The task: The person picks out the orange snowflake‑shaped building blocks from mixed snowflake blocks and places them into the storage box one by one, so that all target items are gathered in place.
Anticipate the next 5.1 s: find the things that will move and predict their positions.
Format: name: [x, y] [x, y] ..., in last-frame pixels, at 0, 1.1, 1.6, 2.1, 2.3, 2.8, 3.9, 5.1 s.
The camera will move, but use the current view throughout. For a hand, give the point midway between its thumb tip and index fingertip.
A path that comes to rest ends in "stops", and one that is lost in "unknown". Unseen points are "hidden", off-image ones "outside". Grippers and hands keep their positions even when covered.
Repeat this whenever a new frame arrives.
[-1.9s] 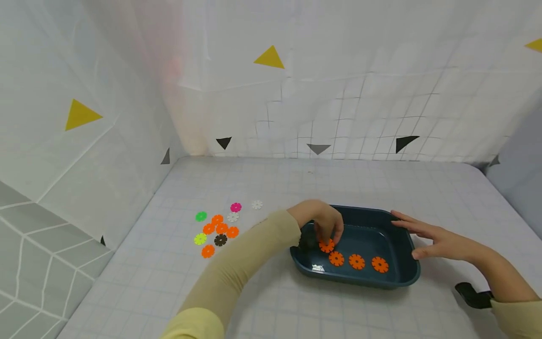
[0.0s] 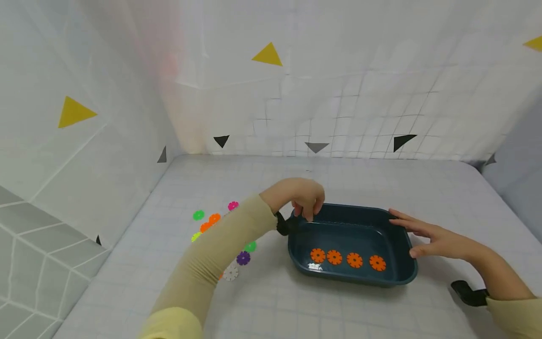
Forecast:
orange snowflake block: [215, 219] [215, 219] [214, 219] [214, 217] [215, 216] [219, 207] [253, 190] [321, 215]
left hand: [318, 218] [228, 212] [223, 218] [220, 217] [221, 217] [227, 205] [260, 189] [331, 214]

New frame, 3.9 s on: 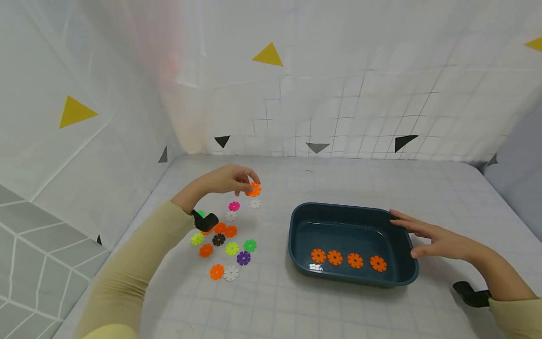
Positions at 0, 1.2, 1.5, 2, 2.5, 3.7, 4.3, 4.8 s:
orange snowflake block: [254, 189] [321, 215] [330, 222] [315, 242] [303, 247] stops
left hand: [261, 189] [331, 214] [342, 221] [325, 243] [314, 244] [313, 228] [268, 219] [223, 213]

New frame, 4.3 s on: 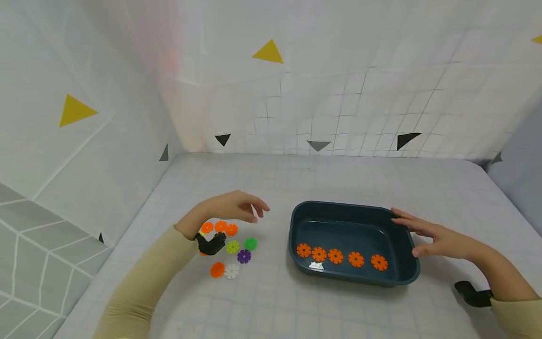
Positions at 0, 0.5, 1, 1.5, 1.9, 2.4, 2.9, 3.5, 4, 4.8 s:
orange snowflake block: [207, 227] [207, 227] [207, 227] [208, 226] [208, 226] [209, 223] [215, 208] [253, 193] [290, 188] [349, 193]
left hand: [269, 218] [223, 212] [213, 225] [213, 227] [214, 228] [217, 225] [224, 208] [260, 192] [296, 189] [356, 194]

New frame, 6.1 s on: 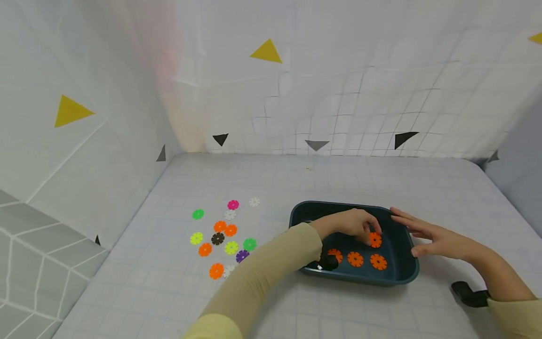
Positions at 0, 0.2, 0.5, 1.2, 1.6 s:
left hand: [382, 239] [380, 240] [380, 241] [380, 241] [378, 219]

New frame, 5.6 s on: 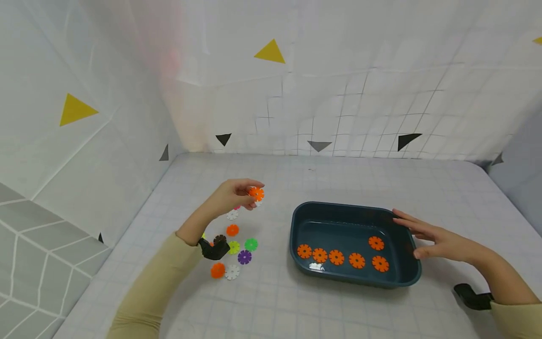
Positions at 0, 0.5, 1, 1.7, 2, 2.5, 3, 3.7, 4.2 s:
orange snowflake block: [257, 193] [292, 188] [331, 197] [362, 213] [363, 225] [361, 235] [357, 244] [357, 244] [357, 239]
left hand: [265, 194] [300, 191] [339, 197] [370, 214] [372, 226] [368, 237] [365, 245] [364, 245] [364, 240]

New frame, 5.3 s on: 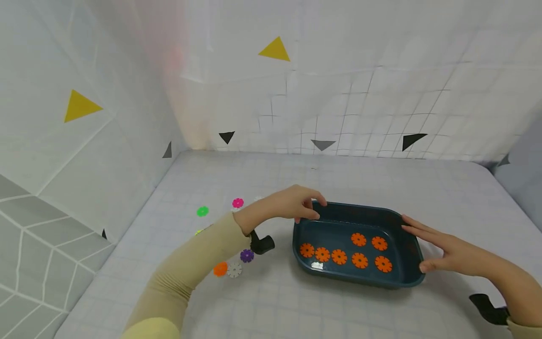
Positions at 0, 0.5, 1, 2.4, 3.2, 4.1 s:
orange snowflake block: [235, 228] [235, 228] [235, 228] [235, 228] [234, 227] [242, 218]
left hand: [328, 213] [288, 209] [258, 208] [243, 228] [242, 229] [248, 218]

